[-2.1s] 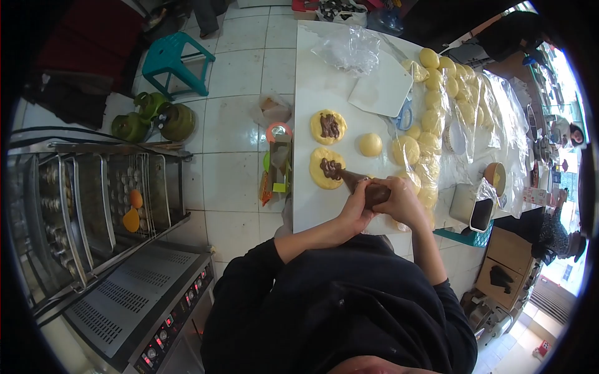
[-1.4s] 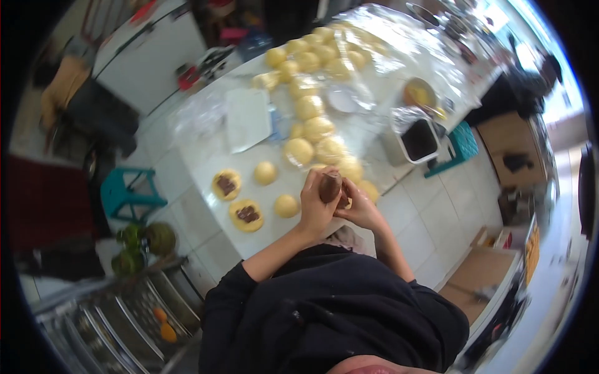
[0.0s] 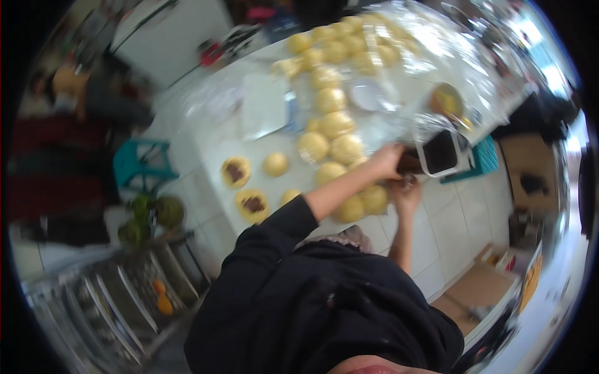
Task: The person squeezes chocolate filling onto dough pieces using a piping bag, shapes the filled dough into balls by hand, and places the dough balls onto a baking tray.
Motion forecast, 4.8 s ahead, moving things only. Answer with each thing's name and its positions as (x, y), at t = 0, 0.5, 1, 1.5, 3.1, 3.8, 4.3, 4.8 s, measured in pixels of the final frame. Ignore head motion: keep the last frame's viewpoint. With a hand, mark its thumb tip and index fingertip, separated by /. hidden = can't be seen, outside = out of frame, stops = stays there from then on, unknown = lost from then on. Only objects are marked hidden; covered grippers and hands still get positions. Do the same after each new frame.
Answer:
left hand: (400, 177)/(402, 148) (249, 220)/(233, 189) (250, 215)/(238, 192) (251, 218)/(246, 206) (422, 243)/(424, 217) (462, 278)/(467, 260) (457, 279)/(460, 263) (436, 277)/(436, 260)
right hand: (392, 179)/(409, 173) (263, 218)/(243, 185) (258, 210)/(246, 194) (260, 217)/(249, 210) (393, 260)/(393, 250) (438, 291)/(441, 285) (435, 294)/(437, 288) (420, 298)/(421, 291)

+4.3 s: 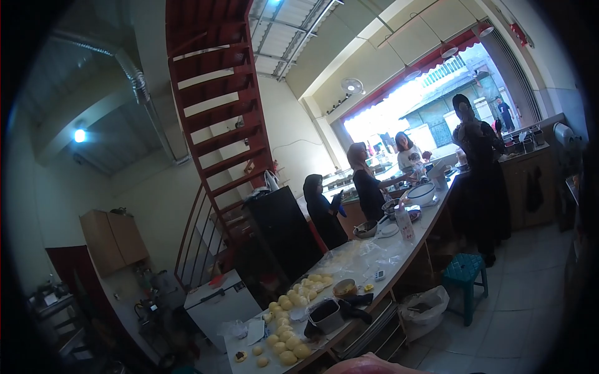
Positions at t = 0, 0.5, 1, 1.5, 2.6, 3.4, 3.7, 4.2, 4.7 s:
chocolate-filled dough piece: hidden hidden hidden outside (266, 358) (258, 360) (257, 360) (256, 362) (249, 367)
left hand: (341, 348)/(335, 339) (320, 355)/(317, 347) (263, 373)/(266, 369) outside (257, 350)/(266, 351) (248, 352)/(257, 353) (250, 355)/(255, 353) (248, 357)/(254, 355) (238, 361)/(248, 360)
right hand: outside/(351, 371) outside (241, 369)/outside (243, 373)/(244, 371) (265, 343)/(263, 340) (256, 348)/(255, 346) (253, 349)/(253, 347) (250, 353)/(249, 350) (244, 354)/(242, 352)

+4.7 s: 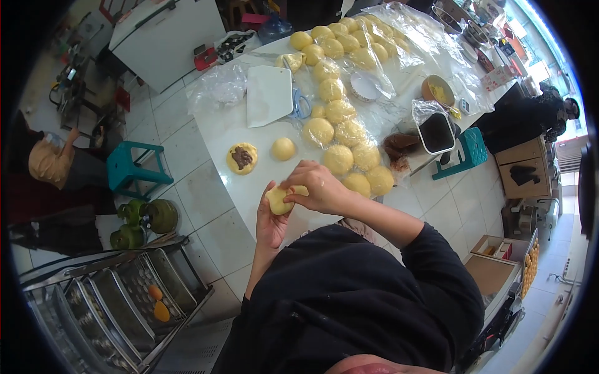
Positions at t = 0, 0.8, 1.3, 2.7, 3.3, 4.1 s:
chocolate-filled dough piece: (279, 199) (272, 195) (269, 198) (264, 197) (267, 195) (272, 199)
left hand: (262, 196)/(272, 179) (260, 200)/(261, 181) (260, 201)/(259, 184) (239, 173)/(227, 149) (268, 205)/(258, 171) (276, 208)/(272, 185)
right hand: (292, 193)/(285, 185) (276, 189)/(270, 183) (277, 195)/(270, 189) (250, 160)/(239, 142) (281, 165)/(272, 139) (303, 198)/(294, 176)

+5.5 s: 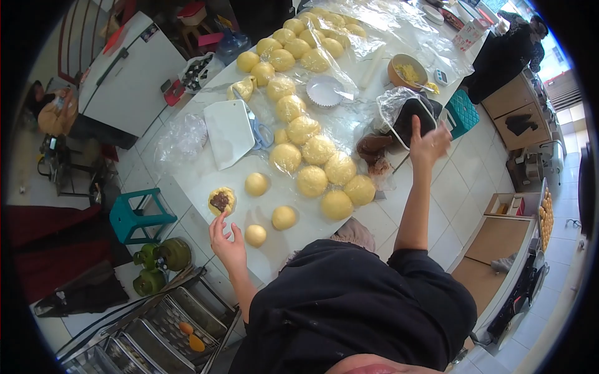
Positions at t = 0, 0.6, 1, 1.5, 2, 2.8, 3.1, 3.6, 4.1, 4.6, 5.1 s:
metal tin with plastic liner: (410, 121) (408, 118) (407, 118) (397, 97) stops
left hand: (233, 224)/(225, 211) (224, 236)/(217, 223) (222, 232)/(217, 220) (219, 236)/(213, 224) (217, 237)/(212, 224) (218, 237)/(213, 226) (241, 237)/(227, 226) (290, 224)/(272, 200) (265, 244)/(231, 225) (268, 240)/(237, 222) (236, 228)/(213, 217)
right hand: (413, 115)/(442, 120) (427, 137)/(430, 138) (422, 134)/(420, 132) (418, 126)/(420, 128) (390, 142)/(389, 132) (388, 145)/(395, 140) (382, 164)/(382, 162) (290, 230)/(283, 216) (263, 249)/(254, 237) (285, 230)/(278, 215) (381, 144)/(394, 138)

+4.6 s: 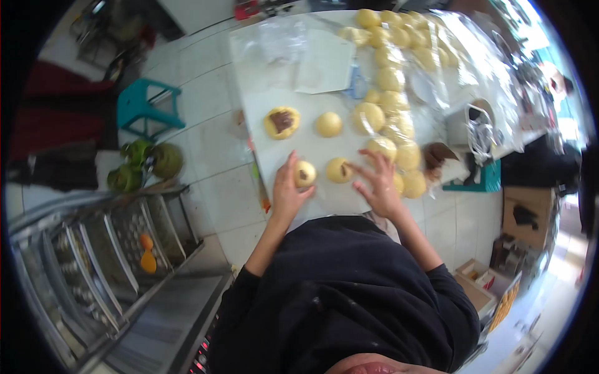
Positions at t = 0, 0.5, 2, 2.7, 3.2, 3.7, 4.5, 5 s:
yellow dough ball: (328, 124) (328, 124) (330, 123) (329, 124) (329, 124) (330, 124) (418, 225) (399, 220)
left hand: (311, 186)/(294, 151) (298, 155)/(282, 131) (328, 131)/(327, 101) (331, 138)/(329, 104) (217, 207)/(205, 195) (231, 225)/(223, 213) (330, 213)/(318, 209) (343, 228)/(336, 224)
right hand: (352, 183)/(351, 164) (450, 158)/(459, 159) (369, 134)/(366, 121) (414, 122)/(417, 108) (458, 177)/(459, 157) (322, 138)/(326, 102) (425, 234)/(407, 216) (398, 227)/(392, 213)

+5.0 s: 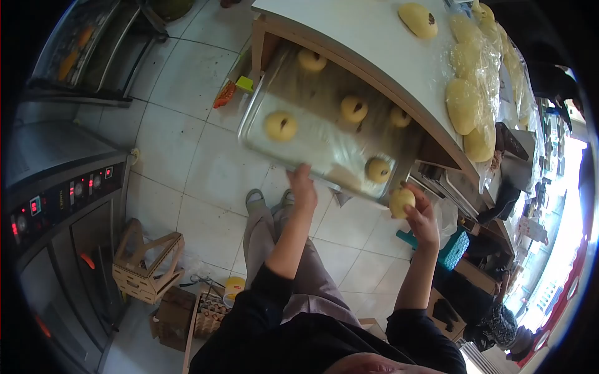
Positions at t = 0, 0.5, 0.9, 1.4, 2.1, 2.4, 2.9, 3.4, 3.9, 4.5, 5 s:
chocolate-filled dough piece: outside outside outside outside outside outside outside outside (380, 133) hidden hidden
yellow dough ball: (402, 202) (397, 134) (392, 135) (395, 136) (395, 136) (395, 136) (395, 136) (395, 136) (395, 136) (395, 136) hidden
yellow dough ball: (417, 20) (417, 20) (417, 20) (417, 20) (391, 161) (375, 72) (361, 73) (361, 73) (361, 73) (361, 73) hidden
metal baking tray: (328, 126) (311, 166) (311, 167) (314, 168) (309, 163) (312, 163) (316, 155) (324, 154) (322, 155) (317, 156) (325, 132)
left hand: (306, 163)/(297, 155) (270, 239)/(269, 232) (270, 237)/(271, 232) (270, 236)/(268, 226) (275, 241)/(269, 231) (277, 240)/(269, 238) (279, 244)/(270, 240) (283, 242)/(274, 234) (285, 243)/(277, 237) (282, 240)/(277, 234) (308, 138)/(306, 142)
right hand: (405, 205)/(402, 182) (391, 138)/(398, 121) (385, 139)/(393, 123) (443, 41)/outside (395, 175)/(384, 145) (371, 82)/(374, 64) (360, 141)/(347, 103) outside (382, 144)/(376, 120) (386, 133)/(397, 104) (425, 222)/(431, 185)

